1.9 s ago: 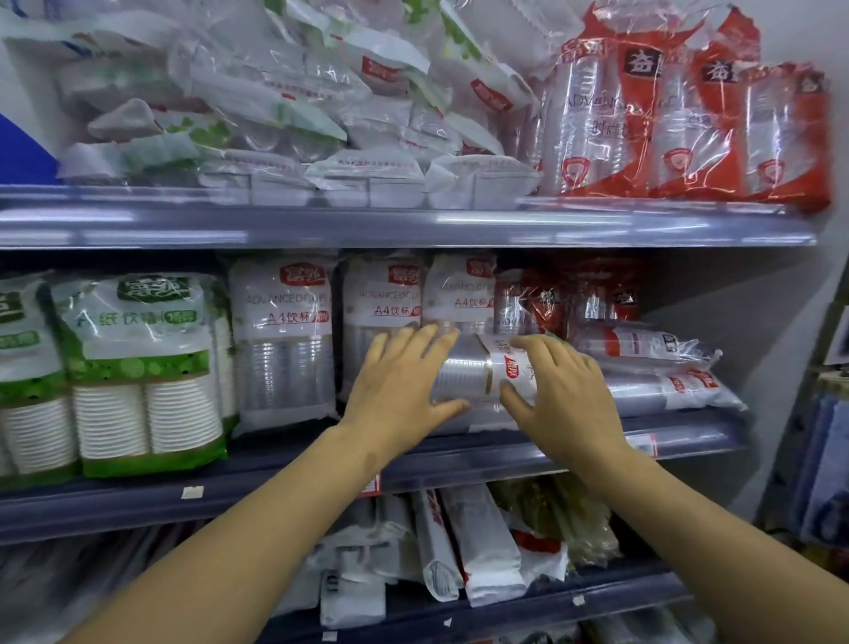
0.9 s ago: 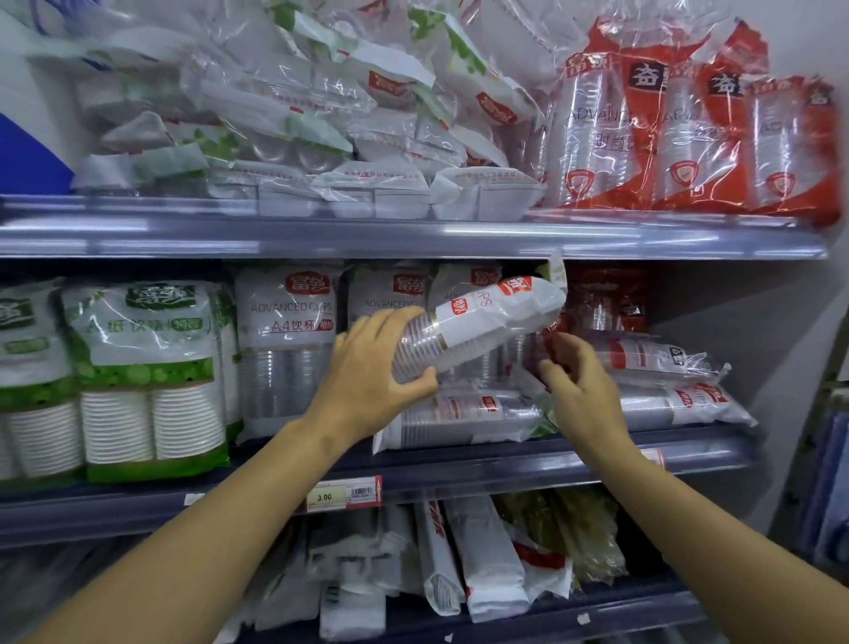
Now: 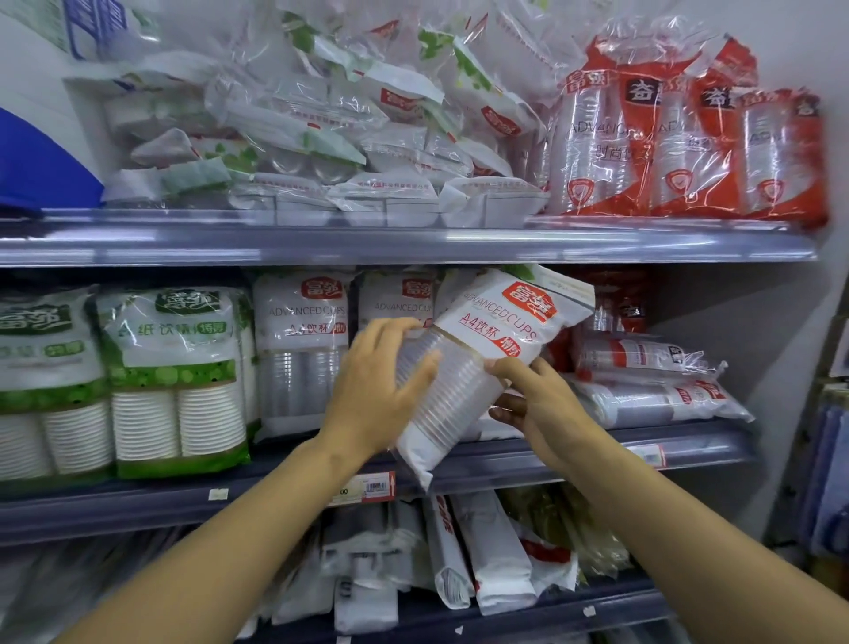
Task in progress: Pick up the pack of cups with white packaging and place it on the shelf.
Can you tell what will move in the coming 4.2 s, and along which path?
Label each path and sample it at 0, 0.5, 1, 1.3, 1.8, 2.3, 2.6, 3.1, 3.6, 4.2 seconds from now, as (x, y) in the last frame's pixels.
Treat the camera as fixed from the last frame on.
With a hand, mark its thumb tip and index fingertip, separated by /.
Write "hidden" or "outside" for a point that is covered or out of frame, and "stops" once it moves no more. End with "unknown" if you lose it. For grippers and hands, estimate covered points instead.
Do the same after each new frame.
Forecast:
white pack of clear plastic cups: (475, 365) (432, 391) (343, 375) (326, 368) (323, 359) (325, 357) (320, 362) (308, 365) stops
left hand: (436, 353)/(421, 325) (394, 385)/(397, 380) (308, 370)/(298, 359) (291, 360)/(275, 349) (289, 344)/(286, 337) (290, 344)/(284, 332) (283, 358)/(261, 335) (278, 377)/(259, 339) (281, 379)/(262, 342) (294, 365)/(280, 331)
right hand: (481, 366)/(489, 355) (467, 393)/(457, 377) (361, 368)/(373, 354) (344, 358)/(352, 345) (336, 342)/(349, 333) (337, 349)/(345, 336) (331, 356)/(341, 343) (322, 362)/(329, 348) (322, 364)/(327, 360) (369, 345)/(378, 342)

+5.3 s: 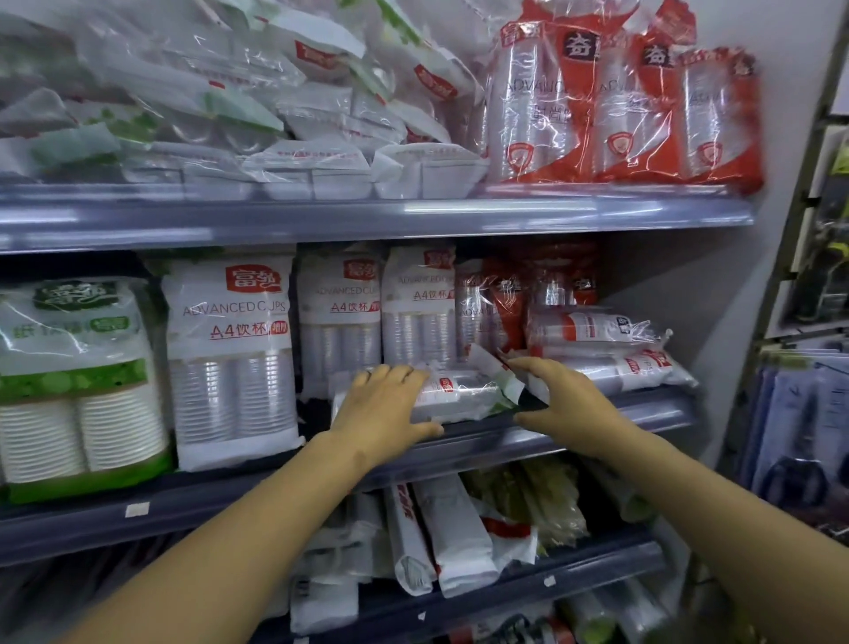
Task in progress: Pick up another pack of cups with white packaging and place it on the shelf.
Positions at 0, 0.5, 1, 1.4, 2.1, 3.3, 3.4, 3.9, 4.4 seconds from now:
white pack of clear plastic cups: (430, 394) (428, 382) (428, 353) (441, 342) (402, 342) (350, 337) stops
left hand: (446, 419)/(431, 360) (426, 395)/(417, 353) (417, 360)/(411, 332) (412, 360)/(405, 320) (369, 342)/(355, 324) (328, 340)/(297, 314) (327, 341)/(296, 314) (325, 340)/(293, 311) (348, 331)/(292, 312)
right hand: (513, 416)/(509, 359) (522, 381)/(520, 358) (458, 381)/(458, 357) (459, 369)/(464, 353) (419, 333)/(444, 329) (360, 335)/(390, 326) (361, 335)/(390, 325) (357, 334)/(386, 326) (371, 337)/(399, 318)

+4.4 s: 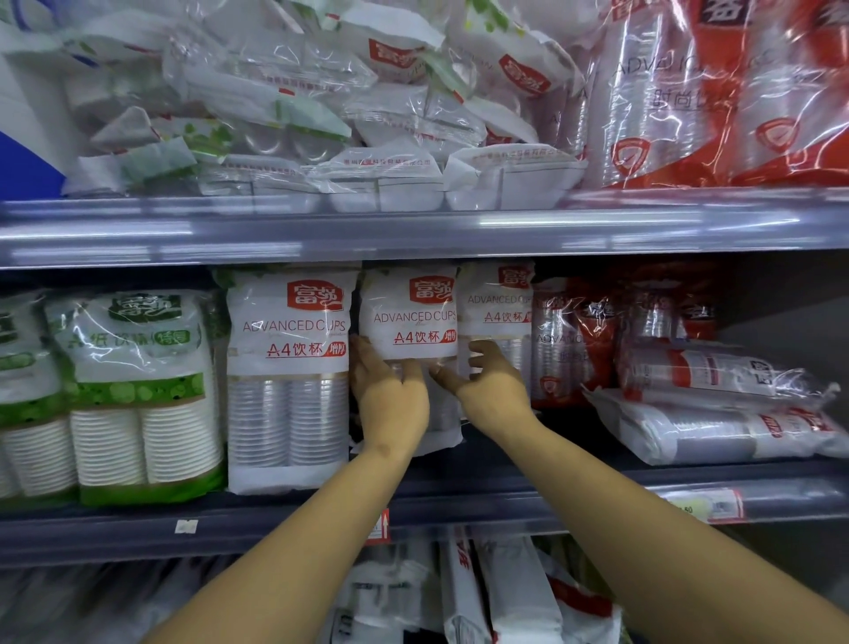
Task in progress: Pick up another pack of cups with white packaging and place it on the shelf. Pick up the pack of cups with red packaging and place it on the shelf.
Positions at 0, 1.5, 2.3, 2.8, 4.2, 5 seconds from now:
red pack of clear plastic cups: (714, 373) (714, 373) (716, 371) (697, 352) (604, 330) (594, 331)
left hand: (408, 356)/(351, 331) (730, 412)/(689, 354) (713, 405)/(709, 336) (697, 381)/(684, 323) (606, 338)/(569, 309) (587, 332)/(560, 304)
right hand: (433, 363)/(466, 343) (833, 435)/(846, 430) (794, 411)/(812, 413) (787, 408)/(795, 411) (633, 343)/(637, 326) (626, 333)/(635, 317)

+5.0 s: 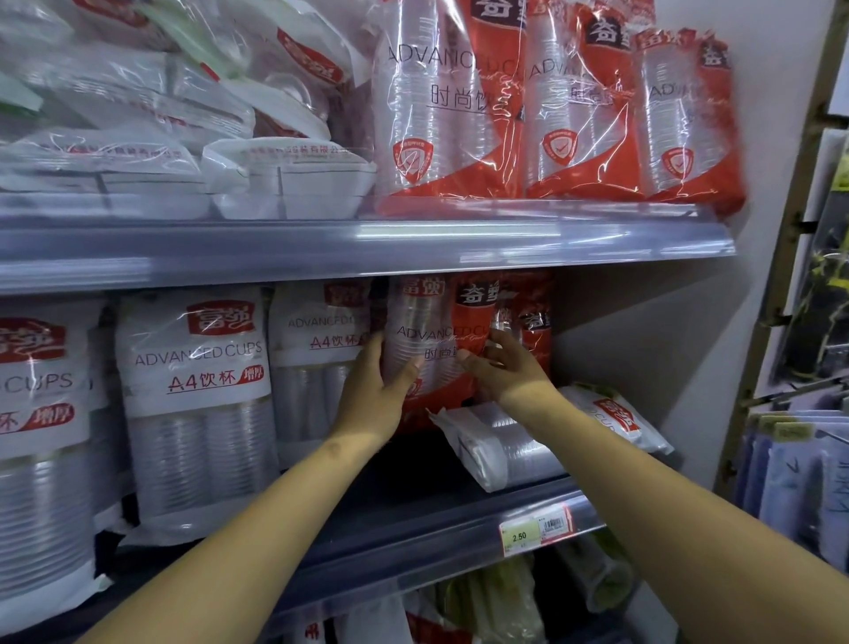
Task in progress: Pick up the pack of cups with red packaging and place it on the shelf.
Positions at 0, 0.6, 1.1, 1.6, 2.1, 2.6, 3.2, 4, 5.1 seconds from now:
red pack of clear plastic cups: (438, 348) (439, 352) (436, 350) (418, 352) (386, 361) (385, 365) (384, 368) (375, 402) (393, 408)
left hand: (418, 354)/(393, 323) (422, 369)/(402, 343) (420, 365)/(394, 344) (397, 359)/(373, 352) (362, 374)/(336, 357) (362, 379)/(333, 359) (370, 388)/(328, 357) (363, 417)/(323, 391) (391, 427)/(337, 398)
right hand: (459, 351)/(473, 331) (466, 364)/(476, 343) (464, 361)/(474, 347) (446, 357)/(457, 353) (414, 370)/(431, 361) (413, 375)/(431, 365) (418, 382)/(433, 367) (469, 383)/(478, 377) (627, 418)/(625, 444)

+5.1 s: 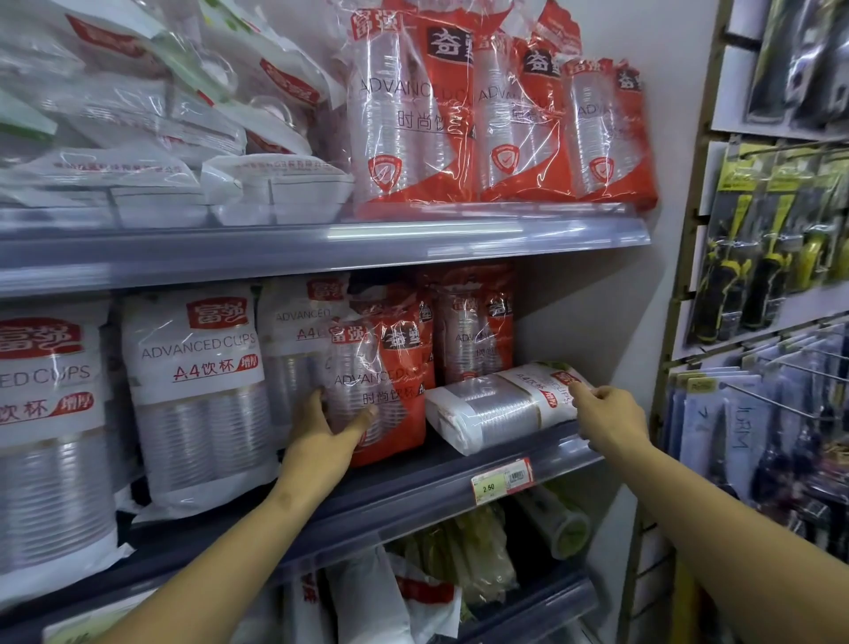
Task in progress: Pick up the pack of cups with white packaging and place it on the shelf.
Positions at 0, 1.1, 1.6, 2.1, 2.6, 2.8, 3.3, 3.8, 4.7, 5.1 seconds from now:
white pack of clear plastic cups: (511, 404) (508, 402) (513, 404) (529, 380) (551, 389) (561, 400) (477, 423) (312, 412) (203, 404) (201, 413)
left hand: (375, 401)/(324, 383) (498, 361)/(486, 370) (496, 379)/(475, 384) (516, 349)/(494, 351) (544, 368)/(522, 356) (552, 385)/(523, 361) (465, 428)/(423, 391) (288, 416)/(248, 386) (168, 409)/(112, 370) (162, 432)/(110, 372)
right hand: (573, 384)/(572, 406) (559, 395)/(567, 417) (531, 399)/(546, 421) (540, 378)/(553, 399) (581, 383)/(587, 396) (586, 394)/(591, 404) (502, 420)/(528, 401) (337, 408)/(368, 381) (226, 398)/(264, 368) (222, 409)/(261, 380)

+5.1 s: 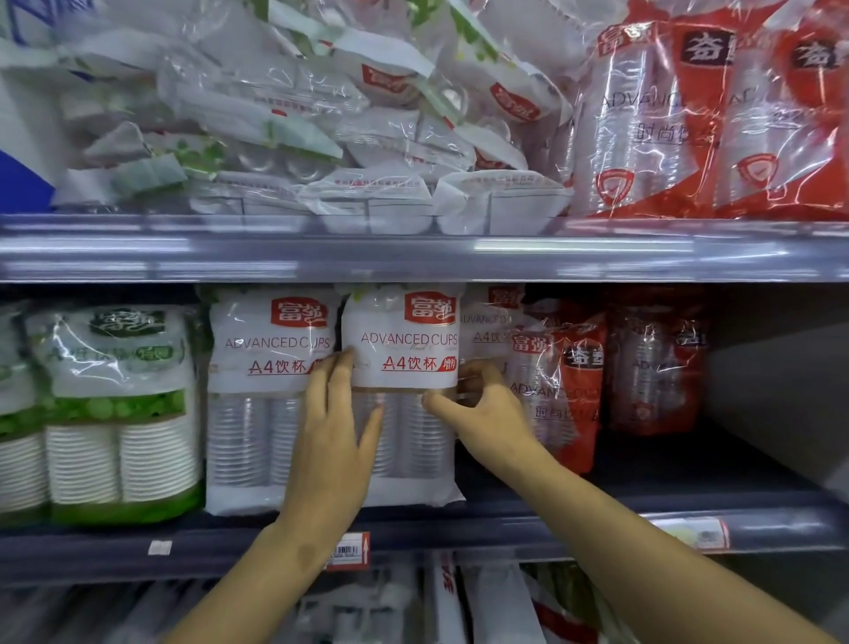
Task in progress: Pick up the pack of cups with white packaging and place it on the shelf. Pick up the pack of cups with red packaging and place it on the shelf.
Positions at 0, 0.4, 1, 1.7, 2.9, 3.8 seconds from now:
red pack of clear plastic cups: (557, 392) (557, 392) (557, 392) (557, 392) (548, 395) (579, 386)
left hand: (378, 405)/(352, 348) (375, 417)/(355, 363) (376, 433)/(355, 382) (422, 426)/(385, 377) (537, 399)/(502, 385) (575, 390)/(538, 381)
right hand: (423, 394)/(451, 374) (418, 403)/(448, 382) (419, 418)/(447, 394) (445, 410)/(473, 384) (570, 412)/(585, 397) (596, 408)/(613, 388)

